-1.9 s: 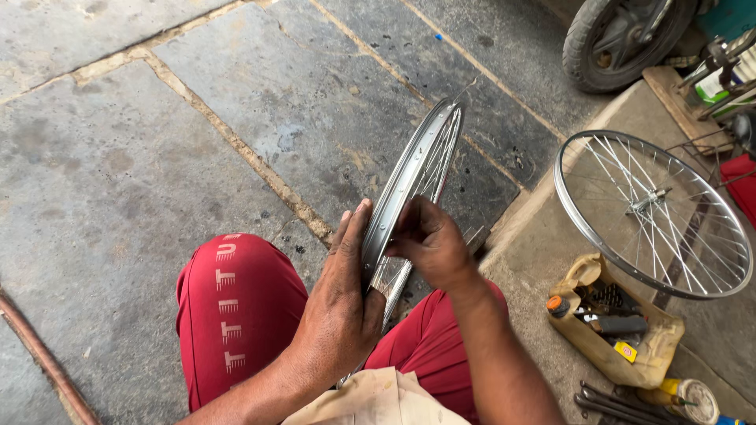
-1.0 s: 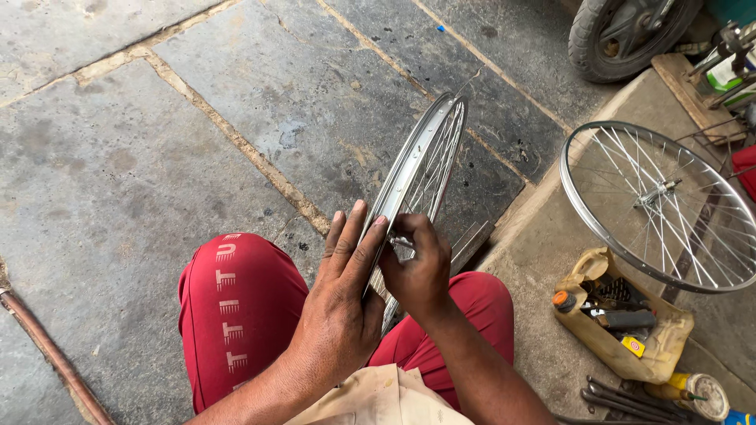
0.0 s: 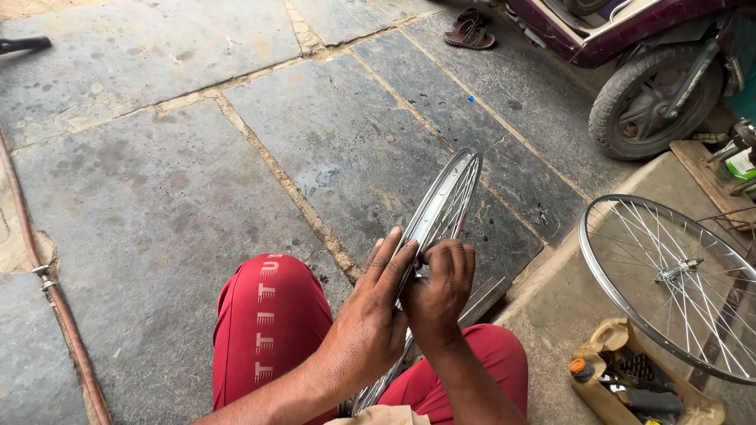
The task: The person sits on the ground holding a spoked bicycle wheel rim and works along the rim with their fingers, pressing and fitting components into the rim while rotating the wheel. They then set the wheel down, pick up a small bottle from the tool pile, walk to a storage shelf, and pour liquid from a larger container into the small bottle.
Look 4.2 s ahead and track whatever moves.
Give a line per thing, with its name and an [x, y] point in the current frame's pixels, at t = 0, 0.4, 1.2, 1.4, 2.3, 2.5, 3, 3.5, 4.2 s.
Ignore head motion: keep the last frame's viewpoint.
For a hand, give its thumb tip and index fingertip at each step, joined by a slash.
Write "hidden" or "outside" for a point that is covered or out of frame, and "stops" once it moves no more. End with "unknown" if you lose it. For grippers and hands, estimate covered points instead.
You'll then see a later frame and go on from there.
silver spoked bicycle wheel: [433, 230] [440, 230] [431, 247] [433, 239] [436, 231] [438, 230] [436, 232] stops
small metal spoke wrench: [422, 270] [428, 285] hidden hidden [420, 268] hidden hidden hidden [415, 258]
left hand: [391, 313]/[407, 242] [395, 322]/[416, 245] [378, 347]/[398, 283] [398, 345]/[409, 271] [387, 322]/[413, 254] [391, 316]/[415, 252] [380, 320]/[411, 257] [379, 340]/[396, 282] [382, 321]/[403, 245]
right hand: [412, 261]/[423, 261] [426, 274]/[419, 250] [409, 287]/[413, 273] [427, 264]/[416, 252] [417, 268]/[418, 254] [413, 254]/[414, 244] [411, 274]/[399, 244] [418, 258]/[426, 250] [411, 267]/[417, 262]

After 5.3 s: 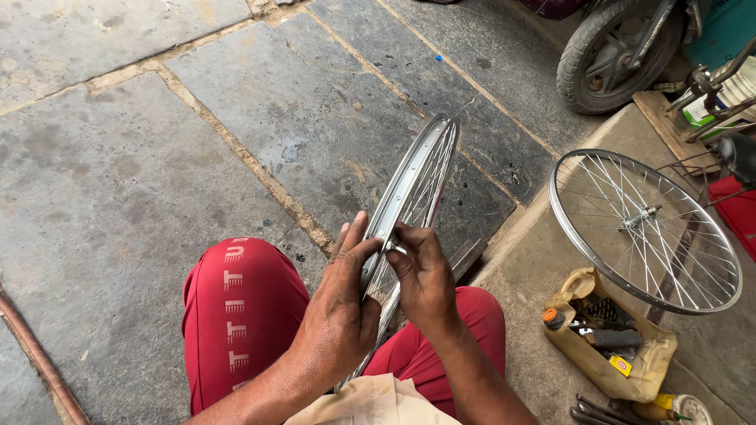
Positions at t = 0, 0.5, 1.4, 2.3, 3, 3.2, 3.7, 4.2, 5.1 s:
silver spoked bicycle wheel: [405, 213] [412, 208] [409, 205] [417, 200] [416, 194] [422, 194] [419, 199] [412, 200] [411, 205]
small metal spoke wrench: [396, 248] [409, 255] [400, 252] hidden hidden [416, 233] hidden hidden hidden
left hand: [357, 305]/[374, 240] [362, 309]/[379, 247] [358, 308]/[375, 235] [378, 290]/[398, 220] [376, 286]/[395, 218] [391, 280]/[404, 216] [378, 296]/[394, 223] [371, 293]/[391, 220] [366, 303]/[385, 232]
right hand: [395, 251]/[397, 230] [385, 258]/[394, 250] [382, 241]/[397, 244] [420, 232]/[411, 221] [400, 227]/[393, 210] [394, 227]/[409, 226] [387, 232]/[392, 215] [390, 235]/[387, 217] [398, 225]/[386, 227]

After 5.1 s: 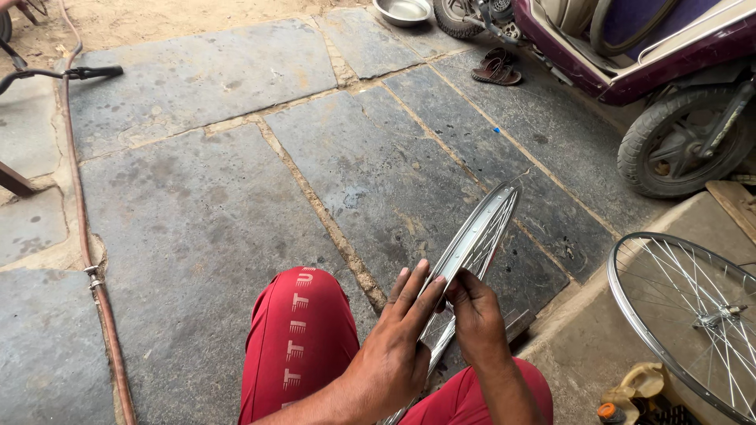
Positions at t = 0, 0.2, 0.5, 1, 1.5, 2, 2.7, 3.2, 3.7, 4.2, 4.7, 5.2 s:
small metal spoke wrench: hidden [457, 281] [448, 304] hidden hidden hidden hidden [442, 292] [444, 300] [445, 298] stops
left hand: [411, 348]/[438, 281] [416, 338]/[439, 265] [416, 337]/[435, 265] [411, 336]/[436, 261] [411, 340]/[436, 266] [400, 367]/[426, 304] [413, 339]/[440, 267] [412, 343]/[434, 268] [409, 342]/[429, 270] [411, 361]/[436, 292] [419, 342]/[444, 272] [411, 338]/[435, 268]
right hand: [449, 278]/[437, 279] [441, 286]/[454, 277] [437, 287]/[448, 285] [431, 277]/[434, 270] [436, 286]/[436, 273] [452, 276]/[464, 272] [441, 290]/[438, 266] [437, 298]/[447, 282] [432, 293]/[439, 289] [448, 287]/[436, 282] [439, 275]/[449, 268] [439, 280]/[450, 284]

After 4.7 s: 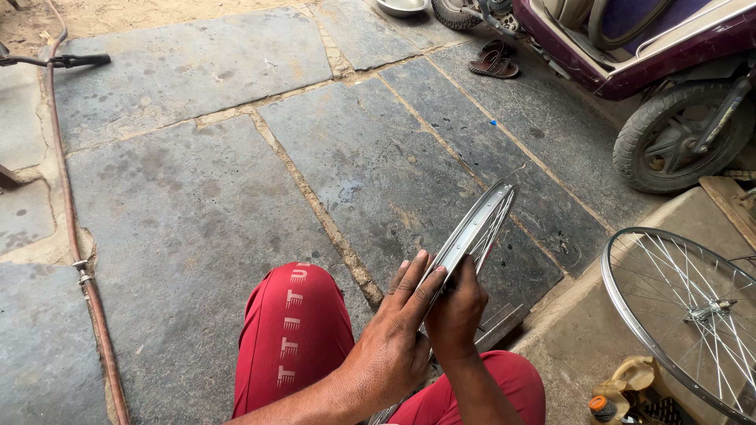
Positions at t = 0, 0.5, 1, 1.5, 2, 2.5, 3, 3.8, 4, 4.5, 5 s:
small metal spoke wrench: [442, 292] [443, 291] [433, 279] [443, 304] [446, 300] [447, 297] [449, 294] [445, 305] hidden hidden hidden
left hand: [414, 338]/[439, 268] [405, 334]/[430, 264] [401, 333]/[422, 260] [402, 337]/[428, 264] [393, 358]/[416, 298] [408, 356]/[434, 285] [411, 339]/[438, 267] [409, 343]/[439, 270] [407, 342]/[441, 269] [410, 365]/[431, 299] [409, 349]/[435, 278]
right hand: [434, 271]/[444, 264] [434, 276]/[445, 279] [429, 276]/[442, 261] [432, 288]/[424, 268] [446, 274]/[453, 266] [447, 284]/[432, 273] [427, 286]/[444, 280] [446, 295]/[434, 265] [435, 289]/[432, 266] [450, 281]/[451, 269] [449, 281]/[435, 283]

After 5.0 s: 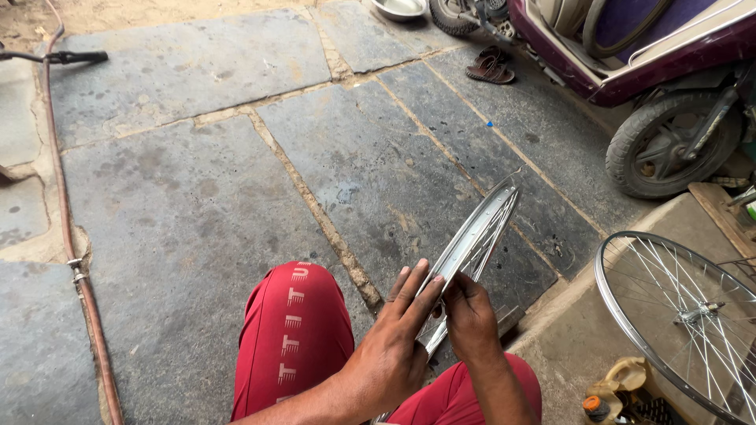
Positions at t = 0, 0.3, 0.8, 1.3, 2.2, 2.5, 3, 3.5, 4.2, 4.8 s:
small metal spoke wrench: hidden hidden [438, 291] [452, 303] [443, 285] [446, 287] [450, 291] stops
left hand: [411, 347]/[437, 278] [412, 333]/[443, 262] [410, 334]/[437, 261] [417, 338]/[445, 267] [405, 338]/[428, 270] [393, 358]/[421, 296] [396, 357]/[427, 290] [419, 338]/[447, 267] [424, 344]/[445, 269] [412, 340]/[439, 267]
right hand: [448, 281]/[434, 284] [440, 286]/[441, 267] [439, 293]/[444, 280] [440, 284]/[458, 284] [437, 278]/[446, 270] [444, 272]/[451, 266] [436, 305]/[440, 293] [440, 279]/[454, 282] [432, 280]/[432, 263] [433, 280]/[447, 282]

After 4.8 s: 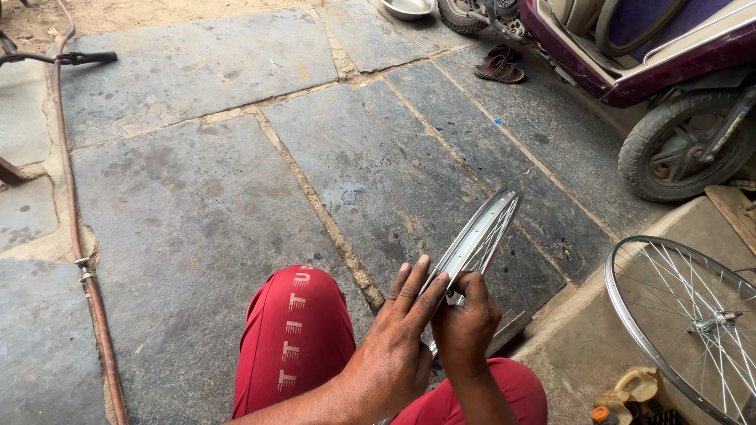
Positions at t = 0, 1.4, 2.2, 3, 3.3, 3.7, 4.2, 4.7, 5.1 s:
silver spoked bicycle wheel: [471, 257] [464, 254] [466, 256] [472, 262] [478, 254] [476, 255] [469, 261] [482, 280] [492, 282]
small metal spoke wrench: [455, 299] hidden [452, 295] [460, 295] [463, 295] [452, 312] [453, 309] [474, 316] [487, 322]
left hand: [414, 348]/[442, 274] [411, 344]/[440, 270] [410, 344]/[438, 270] [417, 351]/[448, 279] [426, 341]/[454, 268] [418, 340]/[453, 267] [409, 349]/[432, 276] [413, 380]/[448, 313] [418, 384]/[459, 320]
right hand: [436, 286]/[451, 288] [442, 285]/[454, 275] [438, 281]/[450, 291] [455, 282]/[441, 276] [447, 277]/[459, 277] [454, 296]/[452, 280] [436, 302]/[445, 292] [459, 300]/[476, 294] [469, 307]/[484, 301]

